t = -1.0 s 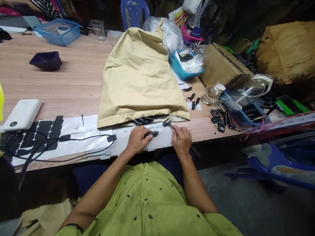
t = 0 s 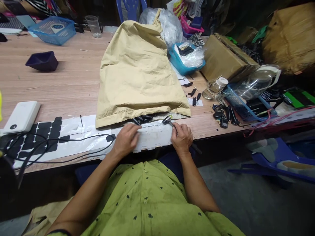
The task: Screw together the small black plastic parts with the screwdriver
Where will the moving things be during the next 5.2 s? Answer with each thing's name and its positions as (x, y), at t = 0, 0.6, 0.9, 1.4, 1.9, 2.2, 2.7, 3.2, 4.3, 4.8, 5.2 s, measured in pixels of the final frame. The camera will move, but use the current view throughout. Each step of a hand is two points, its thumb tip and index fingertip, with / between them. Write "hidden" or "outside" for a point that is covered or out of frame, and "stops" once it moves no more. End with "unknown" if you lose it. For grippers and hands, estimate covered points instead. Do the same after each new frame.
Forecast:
small metal hammer: (172, 125) (170, 125) (171, 125) (174, 125) (164, 133) (162, 133) (175, 125) (173, 124) stops
black plastic clip: (136, 122) (142, 130) (153, 128) (154, 128) (151, 129) (150, 129) (156, 129) (157, 133) hidden hidden hidden
black plastic clip: hidden hidden hidden hidden hidden hidden hidden hidden (149, 117) (148, 123) (148, 131)
left hand: (137, 134)/(142, 130) (140, 131)/(140, 130) (152, 130)/(151, 129) (150, 131)/(152, 128) (150, 131)/(152, 129) (150, 131)/(153, 129) (151, 128)/(153, 128) (151, 132)/(152, 134) (146, 119)/(146, 118) (147, 125)/(146, 124) (147, 133)/(147, 130)
right hand: (174, 128)/(171, 123) (173, 128)/(170, 123) (173, 127)/(170, 123) (175, 129)/(171, 123) (167, 135)/(161, 131) (165, 137)/(158, 132) (178, 127)/(174, 124) (177, 127)/(173, 123) stops

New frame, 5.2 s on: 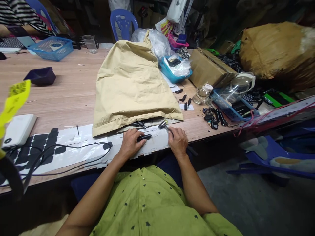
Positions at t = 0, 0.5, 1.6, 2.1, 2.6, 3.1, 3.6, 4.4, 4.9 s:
small metal hammer: (167, 128) (161, 138) (162, 134) (170, 129) (169, 129) (168, 129) (169, 128) (164, 141) (159, 143)
black plastic clip: hidden hidden hidden hidden (137, 125) (137, 124) (147, 139) stops
left hand: (144, 139)/(144, 136) (145, 139)/(145, 137) (146, 139)/(146, 136) (146, 137)/(146, 136) (145, 168)/(148, 163) (133, 125)/(136, 123) (146, 140)/(146, 137) (147, 141)/(148, 139) (148, 141)/(149, 138)
right hand: (171, 132)/(168, 128) (164, 141)/(158, 137) (165, 136)/(160, 133) (173, 132)/(170, 128) (172, 132)/(169, 128) (171, 131)/(168, 128) (171, 131)/(168, 128) (167, 144)/(161, 139) (162, 146)/(156, 141)

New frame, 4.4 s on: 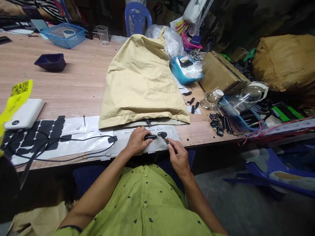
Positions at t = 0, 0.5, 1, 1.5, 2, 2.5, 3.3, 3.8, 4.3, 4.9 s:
small metal hammer: (166, 141) (162, 142) (166, 136) (173, 129) (172, 129) (171, 129) (165, 139) (159, 140) (172, 130) (173, 129)
black plastic clip: (148, 123) (148, 123) (148, 123) (148, 123) (148, 123) (144, 119) (150, 136) (149, 136) (151, 137) hidden
left hand: (150, 139)/(150, 137) (150, 139)/(151, 137) (151, 139)/(151, 137) (152, 144)/(151, 143) (152, 142)/(151, 137) (144, 122)/(142, 121) (151, 138)/(152, 136) (151, 138)/(151, 137) (152, 138)/(152, 136) (148, 164)/(150, 161)
right hand: (169, 144)/(164, 139) (164, 145)/(159, 140) (169, 139)/(164, 135) (176, 132)/(174, 128) (175, 132)/(173, 128) (174, 132)/(172, 128) (167, 141)/(162, 137) (162, 143)/(156, 138) (175, 133)/(171, 130) (175, 132)/(173, 128)

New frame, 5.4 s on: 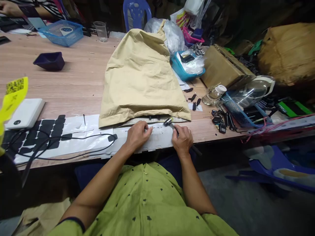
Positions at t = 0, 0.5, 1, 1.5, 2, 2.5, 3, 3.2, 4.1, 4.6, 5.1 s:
small metal hammer: (173, 127) (173, 127) (173, 127) (167, 136) (161, 137) (170, 129) (176, 127) stops
black plastic clip: hidden (146, 117) (150, 134) (151, 134) (150, 134) (152, 134) (150, 135) (149, 135) hidden hidden hidden
left hand: (151, 129)/(149, 130) (145, 120)/(144, 119) (148, 137)/(148, 134) (150, 137)/(150, 134) (150, 137)/(151, 134) (150, 137)/(150, 134) (146, 137)/(148, 134) (145, 138)/(147, 135) (144, 160)/(150, 157) (159, 121)/(156, 120) (152, 121)/(152, 119)
right hand: (175, 130)/(173, 126) (175, 130)/(172, 126) (175, 130)/(173, 126) (171, 139)/(166, 134) (164, 140)/(158, 136) (173, 132)/(169, 129) (178, 130)/(176, 126) stops

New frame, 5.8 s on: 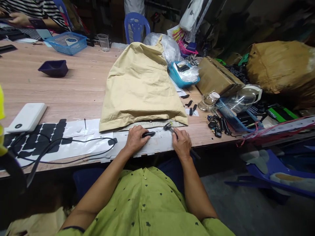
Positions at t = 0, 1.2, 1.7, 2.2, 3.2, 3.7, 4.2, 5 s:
small metal hammer: (173, 130) (159, 137) (171, 129) (170, 130) (169, 130) (169, 130) (167, 134) (166, 134)
black plastic clip: hidden hidden hidden hidden (148, 120) (147, 135) (147, 134) (147, 130)
left hand: (148, 136)/(148, 133) (149, 137)/(150, 135) (148, 141)/(149, 139) (143, 166)/(148, 163) (147, 122)/(146, 122) (146, 137)/(146, 134) (147, 136)/(147, 134) (146, 132)/(147, 134)
right hand: (174, 134)/(172, 129) (162, 139)/(156, 134) (174, 133)/(171, 129) (173, 133)/(170, 129) (171, 133)/(168, 129) (171, 133)/(169, 129) (170, 137)/(165, 133) (168, 136)/(165, 133)

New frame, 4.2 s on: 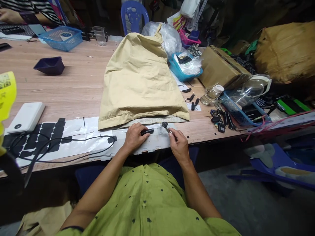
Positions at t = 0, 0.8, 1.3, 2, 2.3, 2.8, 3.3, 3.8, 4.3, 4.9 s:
small metal hammer: (168, 130) (167, 131) (174, 135) (174, 135) (174, 135) (171, 131) (174, 130) stops
black plastic clip: (147, 131) (147, 127) (151, 135) (191, 111) (190, 105) (192, 101) stops
left hand: (148, 133)/(148, 131) (146, 129)/(148, 130) (152, 137)/(151, 136) (148, 133)/(149, 135) (148, 133)/(149, 135) (147, 129)/(149, 130) (151, 114)/(151, 111) (151, 112)/(150, 112) (142, 114)/(142, 113) (147, 123)/(148, 121)
right hand: (171, 133)/(166, 129) (170, 133)/(166, 130) (155, 133)/(152, 132) (190, 116)/(191, 111) (187, 112)/(186, 107) (174, 132)/(176, 132) (172, 134)/(175, 134) stops

